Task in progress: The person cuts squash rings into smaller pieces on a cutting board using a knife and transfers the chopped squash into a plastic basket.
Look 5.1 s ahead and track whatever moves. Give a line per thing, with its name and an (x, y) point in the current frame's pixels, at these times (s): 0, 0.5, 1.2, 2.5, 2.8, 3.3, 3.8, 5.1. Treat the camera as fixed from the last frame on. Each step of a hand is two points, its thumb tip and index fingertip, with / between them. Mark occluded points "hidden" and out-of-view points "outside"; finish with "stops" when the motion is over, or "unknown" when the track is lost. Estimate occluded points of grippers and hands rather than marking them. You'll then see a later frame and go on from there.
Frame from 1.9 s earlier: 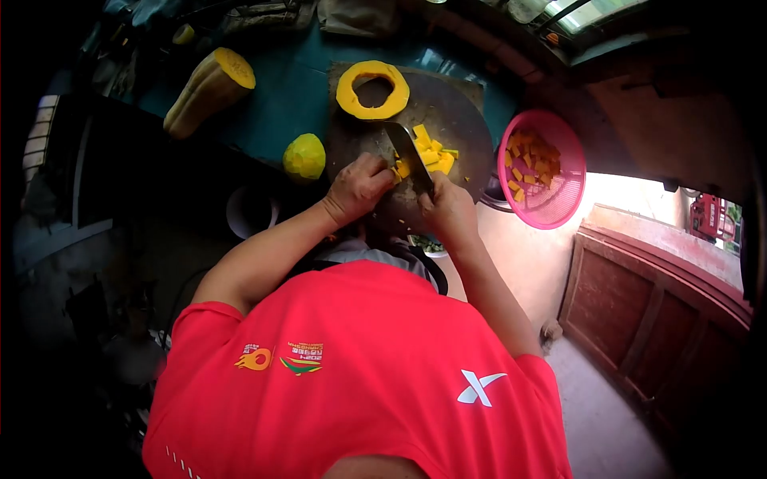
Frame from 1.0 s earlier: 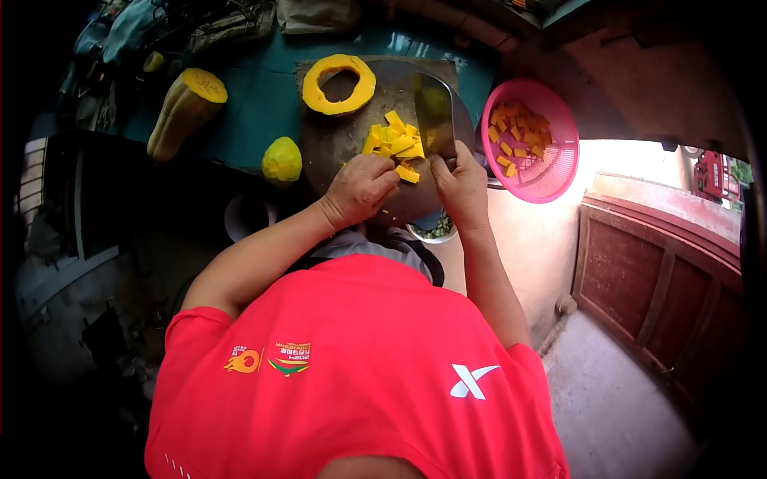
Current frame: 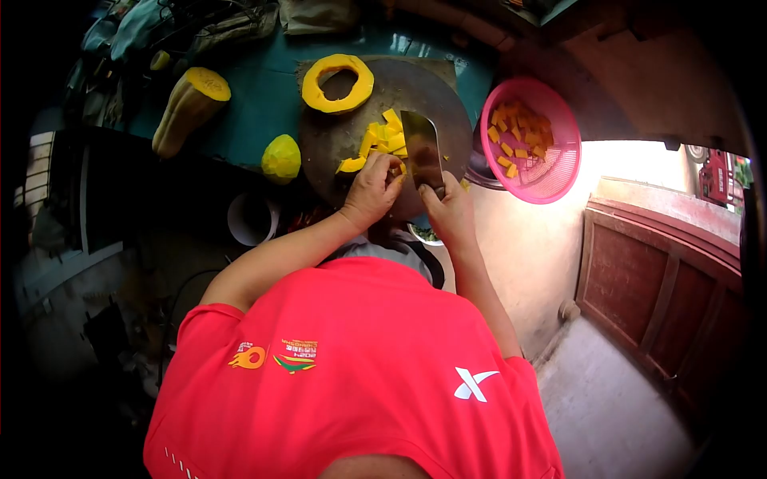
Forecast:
steel cleaver: (422, 150) (399, 153) (364, 159) (353, 159) (357, 156) (357, 159) (349, 164) (351, 169)
left hand: (400, 176)/(397, 163) (352, 180)/(352, 170) (351, 178)/(358, 168) (346, 176)/(350, 170) (347, 178)/(351, 172) (346, 181)/(349, 174) stops
right hand: (422, 187)/(429, 184) (409, 189)/(423, 190) (385, 191)/(395, 185) (373, 189)/(382, 185) (375, 188)/(384, 181) (376, 191)/(384, 187) (370, 192)/(377, 187) (373, 200)/(381, 194)

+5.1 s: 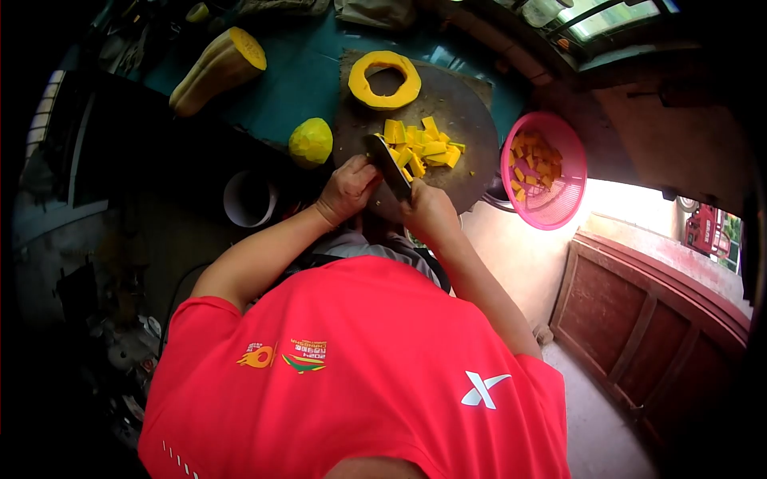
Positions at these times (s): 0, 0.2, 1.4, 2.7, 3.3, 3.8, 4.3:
steel cleaver: (387, 166) (384, 166) (437, 188) (416, 181) (399, 185) (390, 193) (391, 183)
peeled squash wedge: hidden hidden hidden (370, 164) (374, 178) (370, 191) hidden
left hand: (376, 178)/(381, 170) (377, 179)/(377, 174) (441, 208)/(443, 177) (366, 170)/(368, 160) (368, 181)/(370, 176) (370, 180)/(364, 169) (380, 196)/(373, 175)
right hand: (404, 200)/(411, 196) (399, 199)/(407, 195) (439, 214)/(458, 189) (416, 216)/(424, 207) (405, 218)/(413, 209) (403, 226)/(410, 218) (399, 215)/(406, 211)

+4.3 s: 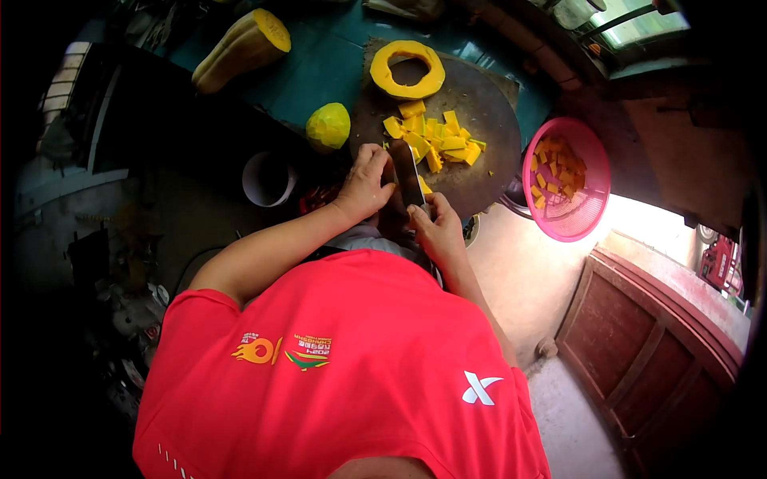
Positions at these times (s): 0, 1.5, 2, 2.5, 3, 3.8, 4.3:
peeled squash wedge: hidden (377, 163) (380, 157) (384, 155) (379, 153) (380, 151) (385, 149)
left hand: (393, 187)/(388, 165) (385, 169)/(375, 158) (380, 159)/(375, 158) stops
right hand: (410, 208)/(419, 205) (418, 213)/(427, 207) (416, 212)/(426, 204) (422, 213)/(431, 204) (431, 207)/(440, 199) (421, 201)/(434, 200) (430, 199)/(442, 199)

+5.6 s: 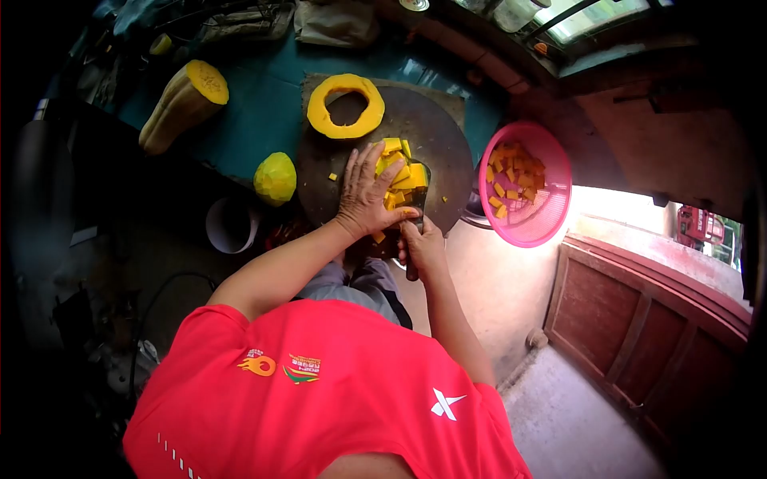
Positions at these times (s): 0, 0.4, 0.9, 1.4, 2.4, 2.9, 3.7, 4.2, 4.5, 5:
steel cleaver: (415, 199) (398, 202) (495, 213) (555, 210) (424, 242) (394, 237) (509, 216) (392, 165) (401, 178) (352, 127)
peeled squash ring: (345, 107) (345, 107) (345, 107) (345, 107) (345, 107) (345, 107) (345, 105) (366, 142) (370, 145) (362, 147)
pile of chopped squash: (398, 174) (391, 166) (498, 174) (514, 181) stops
left hand: (414, 211)/(404, 159) (401, 189)/(398, 157) (504, 203)/(522, 176) (525, 159)/(530, 152) (366, 236)/(375, 217) (387, 223)/(390, 212) (358, 131)/(357, 102) (354, 180)/(357, 165) (349, 180)/(358, 166) (345, 184)/(351, 169)
right hand: (404, 219)/(403, 225) (382, 214)/(383, 217) (475, 218)/(474, 221) (541, 223)/(542, 224) (425, 270)/(425, 271) (389, 261)/(388, 257) (493, 237)/(491, 240) (406, 195)/(417, 193) (416, 207)/(431, 202) (367, 152)/(380, 145)

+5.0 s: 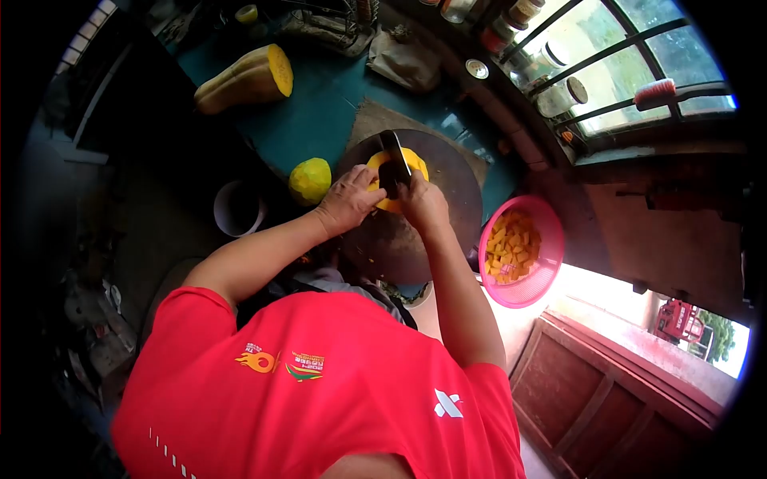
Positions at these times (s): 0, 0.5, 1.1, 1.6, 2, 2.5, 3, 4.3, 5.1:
steel cleaver: (394, 159) (433, 174) (424, 214) (418, 217) (412, 212) (404, 203) (401, 203) (395, 202) (396, 197)
peeled squash ring: (395, 180) (389, 211) (377, 215) (381, 234) (391, 239) (391, 238) (391, 239) (399, 249) (384, 235)
left hand: (372, 205)/(382, 195) (399, 226)/(387, 210) (383, 202)/(371, 193) (390, 224)/(395, 218) (394, 225)/(400, 214) (395, 219)/(397, 214) (392, 222)/(394, 218) (387, 250)/(397, 240) (386, 226)/(389, 216)
right hand: (400, 185)/(411, 182) (436, 209)/(449, 210) (416, 247)/(427, 252) (413, 250)/(423, 250) (419, 245)/(425, 246) (418, 236)/(424, 235) (416, 234)/(420, 231) (410, 230)/(417, 229) (409, 232)/(413, 230)

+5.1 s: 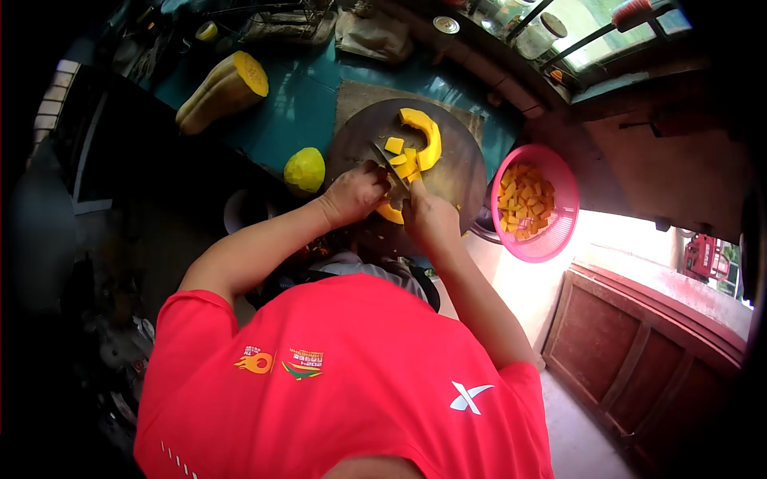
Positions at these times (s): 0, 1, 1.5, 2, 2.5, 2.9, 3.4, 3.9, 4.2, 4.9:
steel cleaver: (391, 169) (379, 168) (374, 171) (390, 174) (384, 177) (377, 176) (367, 171) (381, 172) (381, 177) (377, 182)
peeled squash ring: (387, 210) (386, 210) (386, 214) (379, 219) (379, 219) (381, 220) (375, 217) (372, 201) stops
left hand: (387, 200)/(386, 189) (380, 200)/(379, 196) (378, 209)/(381, 200) (374, 225)/(382, 210) (373, 221)/(378, 211) (372, 222)/(380, 211) (371, 219)/(370, 211) (379, 201)/(355, 188) (374, 195)/(356, 181) (373, 187)/(365, 192)
right hand: (411, 202)/(415, 198) (400, 199)/(406, 196) (393, 196)/(402, 194) (410, 202)/(419, 200) (402, 208)/(410, 203) (400, 207)/(407, 203) (390, 202)/(396, 197) (395, 203)/(406, 200) (397, 205)/(409, 204) (399, 211)/(409, 206)

